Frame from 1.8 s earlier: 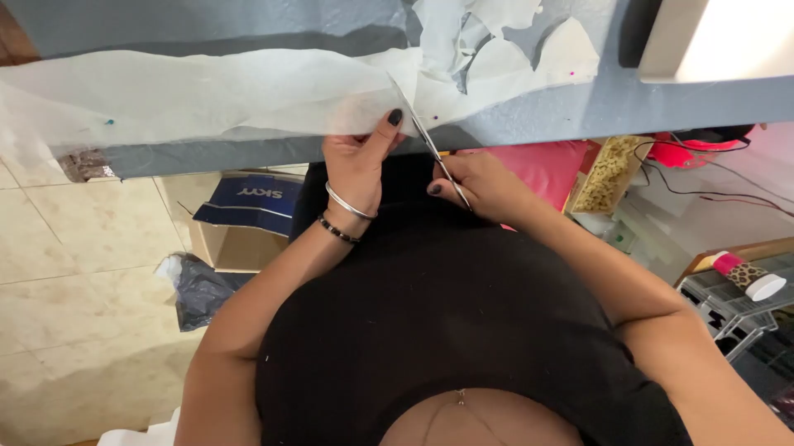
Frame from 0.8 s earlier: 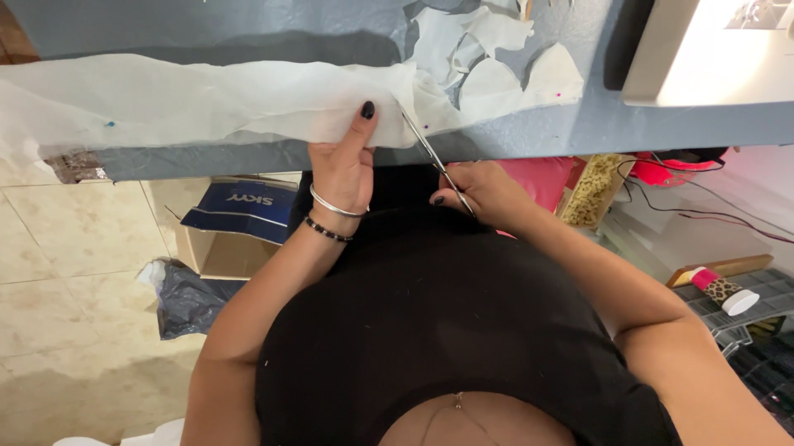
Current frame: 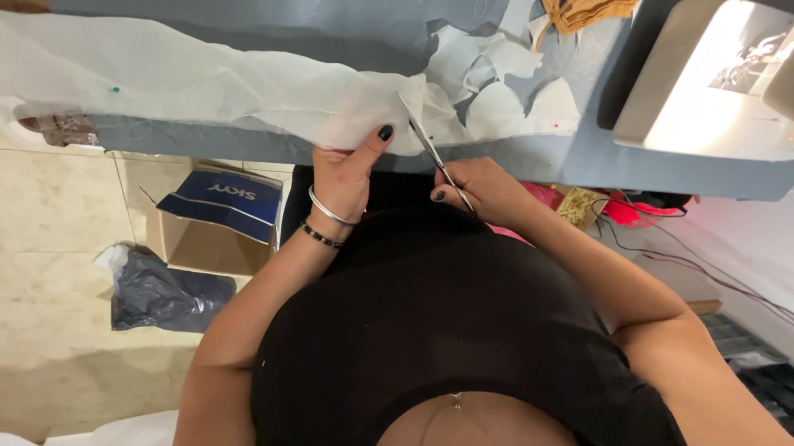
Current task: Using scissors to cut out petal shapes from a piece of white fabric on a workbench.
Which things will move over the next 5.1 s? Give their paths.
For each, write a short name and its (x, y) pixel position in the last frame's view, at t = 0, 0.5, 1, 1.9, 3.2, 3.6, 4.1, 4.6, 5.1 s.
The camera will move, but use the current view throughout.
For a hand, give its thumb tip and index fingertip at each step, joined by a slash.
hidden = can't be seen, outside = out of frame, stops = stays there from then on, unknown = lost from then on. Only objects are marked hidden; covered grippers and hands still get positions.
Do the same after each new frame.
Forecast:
metal scissors: (435, 156) (437, 148) (442, 155) (457, 127) (383, 62) (444, 84) (431, 84) (427, 77) (413, 85)
long white fabric strip: (258, 89) (252, 91) (263, 96) (292, 111) (298, 101) (283, 111) stops
left hand: (390, 127)/(370, 98) (386, 138)/(360, 103) (376, 157)/(359, 124) (373, 168)/(362, 135) (375, 177)/(370, 149) (349, 161)/(343, 140) (354, 164)/(350, 144) (344, 166)/(352, 144) (347, 168)/(353, 142)
right hand: (429, 192)/(435, 191) (440, 192)/(451, 189) (443, 190)/(461, 180) (473, 165)/(492, 154) (484, 119)/(503, 84) (479, 115)/(498, 74) (462, 107)/(483, 64) (463, 90)/(484, 47) (446, 98)/(460, 47)

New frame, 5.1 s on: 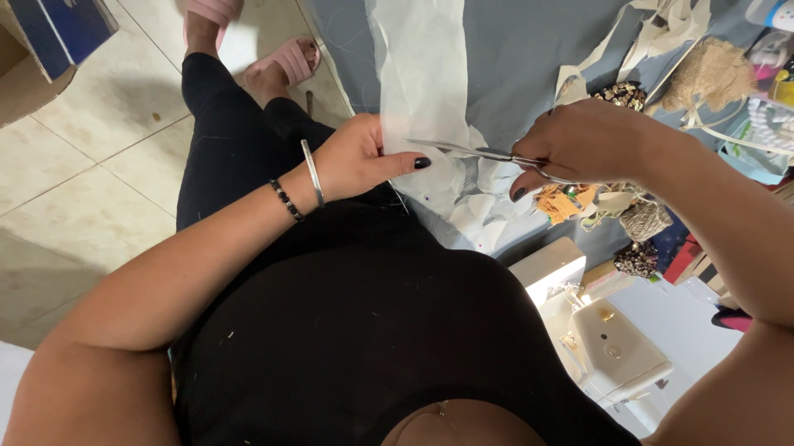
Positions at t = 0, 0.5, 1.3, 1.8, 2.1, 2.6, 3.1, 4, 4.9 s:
metal scissors: (496, 155) (498, 153) (504, 110) (523, 104) (489, 115) (440, 141) (449, 145) (439, 140) (508, 73)
long white fabric strip: (423, 64) (425, 63) (429, 33) outside outside outside outside (417, 5) (435, 5)
left hand: (424, 164)/(437, 147) (426, 162)/(437, 146) (434, 149)/(445, 114) (431, 112)/(418, 136) (424, 74)/(418, 53) (409, 75)/(409, 50) (421, 75)/(417, 57) (406, 95)/(407, 65) (424, 100)/(433, 53)
right hand: (517, 189)/(549, 171) (515, 190)/(550, 173) (482, 167)/(504, 104) (500, 140)/(518, 148) (483, 150)/(499, 148) (431, 177)/(436, 173) (433, 168)/(452, 169) (405, 155)/(420, 126) (489, 110)/(491, 119)

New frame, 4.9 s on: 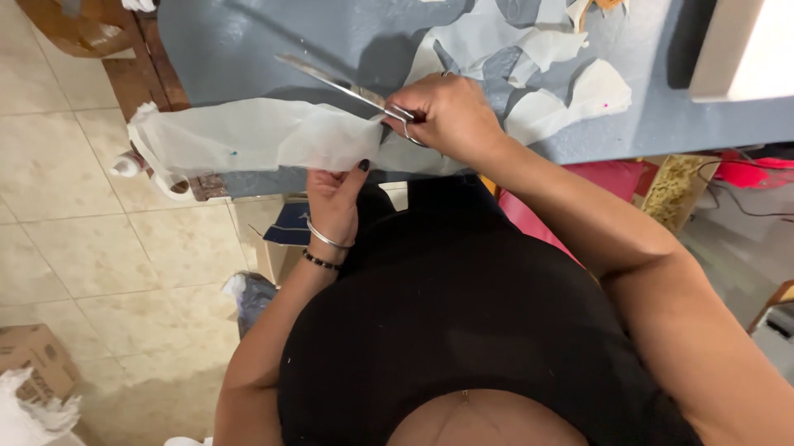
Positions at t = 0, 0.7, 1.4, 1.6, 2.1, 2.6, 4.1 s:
metal scissors: (365, 95) (451, 178) (438, 191) (450, 182) (454, 151) (449, 129) (442, 125)
left hand: (365, 161)/(344, 136) (369, 161)/(341, 144) (371, 162)/(354, 147) (369, 165)/(351, 152) (373, 167)/(360, 153) (376, 172)/(364, 162) (385, 179)/(370, 161)
right hand: (389, 117)/(394, 121) (460, 207)/(488, 200) (450, 224)/(479, 210) (457, 218)/(484, 208) (487, 169)/(507, 128) (486, 144)/(502, 93) (480, 122)/(501, 69)

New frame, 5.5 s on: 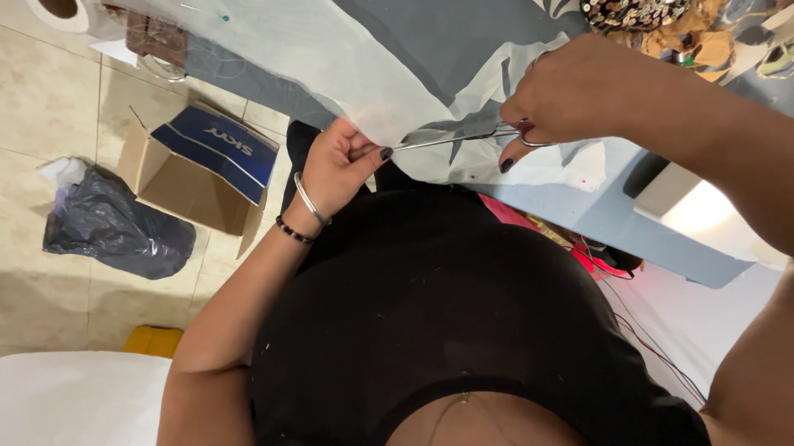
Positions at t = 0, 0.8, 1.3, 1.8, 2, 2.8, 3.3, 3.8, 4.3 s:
metal scissors: (469, 136) (462, 135) (488, 148) (462, 171) (447, 191) (422, 217) (402, 185) (392, 175) (394, 175)
long white fabric strip: (333, 62) (329, 64) (336, 60) (339, 66) (338, 67) (347, 74) (342, 73) stops
left hand: (387, 152)/(376, 139) (391, 154)/(386, 129) (391, 151)/(385, 120) (379, 125)/(370, 119) (380, 135)/(371, 121) (379, 137)/(371, 119) (379, 140)/(370, 122) (381, 142)/(372, 125) (384, 142)/(380, 129)
right hand: (508, 152)/(555, 123) (503, 150)/(545, 120) (521, 180)/(532, 175) (453, 202)/(477, 204) (435, 224)/(460, 224) (408, 252)/(424, 259) (390, 228)/(416, 230) (373, 216)/(393, 216) (374, 209)/(380, 216)

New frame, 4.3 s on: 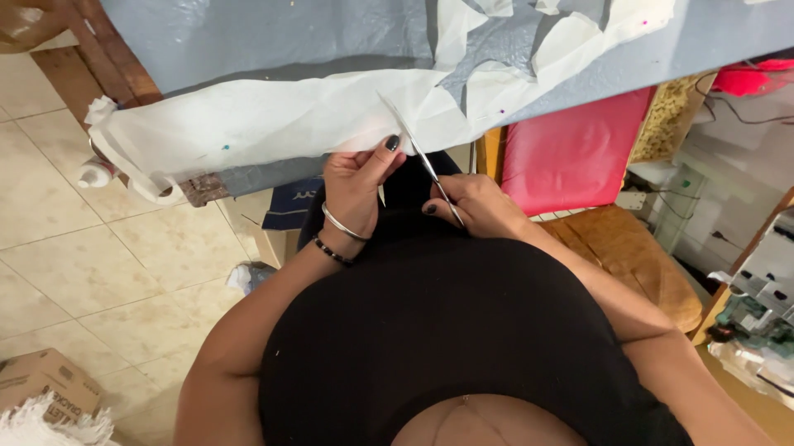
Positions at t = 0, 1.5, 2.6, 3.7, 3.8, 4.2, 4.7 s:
metal scissors: (426, 162) (437, 133) (471, 87) (438, 88) (434, 89) (434, 87) (448, 96)
long white fabric strip: (323, 114) (303, 117) (320, 109) (304, 125) (299, 129) (298, 135) (301, 135)
left hand: (396, 144)/(388, 134) (399, 142)/(387, 129) (411, 149)/(402, 131) (364, 155)/(350, 142) (357, 150)/(349, 139) (358, 158)/(355, 142) (362, 161)/(355, 148)
right hand: (425, 204)/(436, 203) (442, 172)/(462, 171) (512, 118)/(538, 97) (464, 130)/(479, 100) (465, 135)/(479, 103) (461, 126)/(480, 99) (469, 134)/(482, 106)

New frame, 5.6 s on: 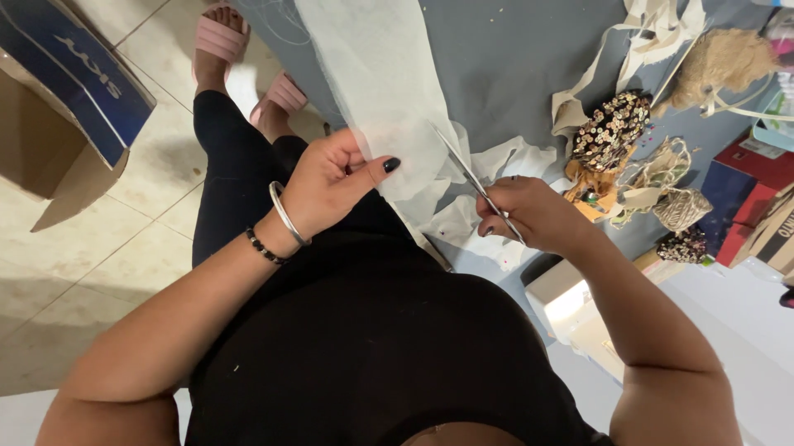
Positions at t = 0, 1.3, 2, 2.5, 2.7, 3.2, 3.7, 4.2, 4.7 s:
metal scissors: (478, 186) (490, 156) (480, 147) (489, 143) (491, 143) (480, 141) (471, 141) (464, 156) (440, 227)
long white fabric strip: (385, 77) (383, 81) (383, 83) (384, 86) (384, 87) (386, 89) (382, 79) (378, 67) (353, 38)
left hand: (398, 163)/(404, 147) (386, 168)/(400, 156) (386, 171)/(402, 162) (385, 175)/(401, 169) (386, 174)/(402, 170) (387, 176)/(405, 169) (360, 165)/(364, 117) (374, 124)/(343, 130) (363, 130)/(332, 133)
right hand: (477, 231)/(482, 224) (513, 199)/(528, 181) (510, 184)/(531, 157) (522, 173)/(550, 146) (524, 173)/(549, 144) (523, 154)/(550, 142) (505, 177)/(550, 141) (504, 196)/(542, 165) (489, 270)/(493, 272)

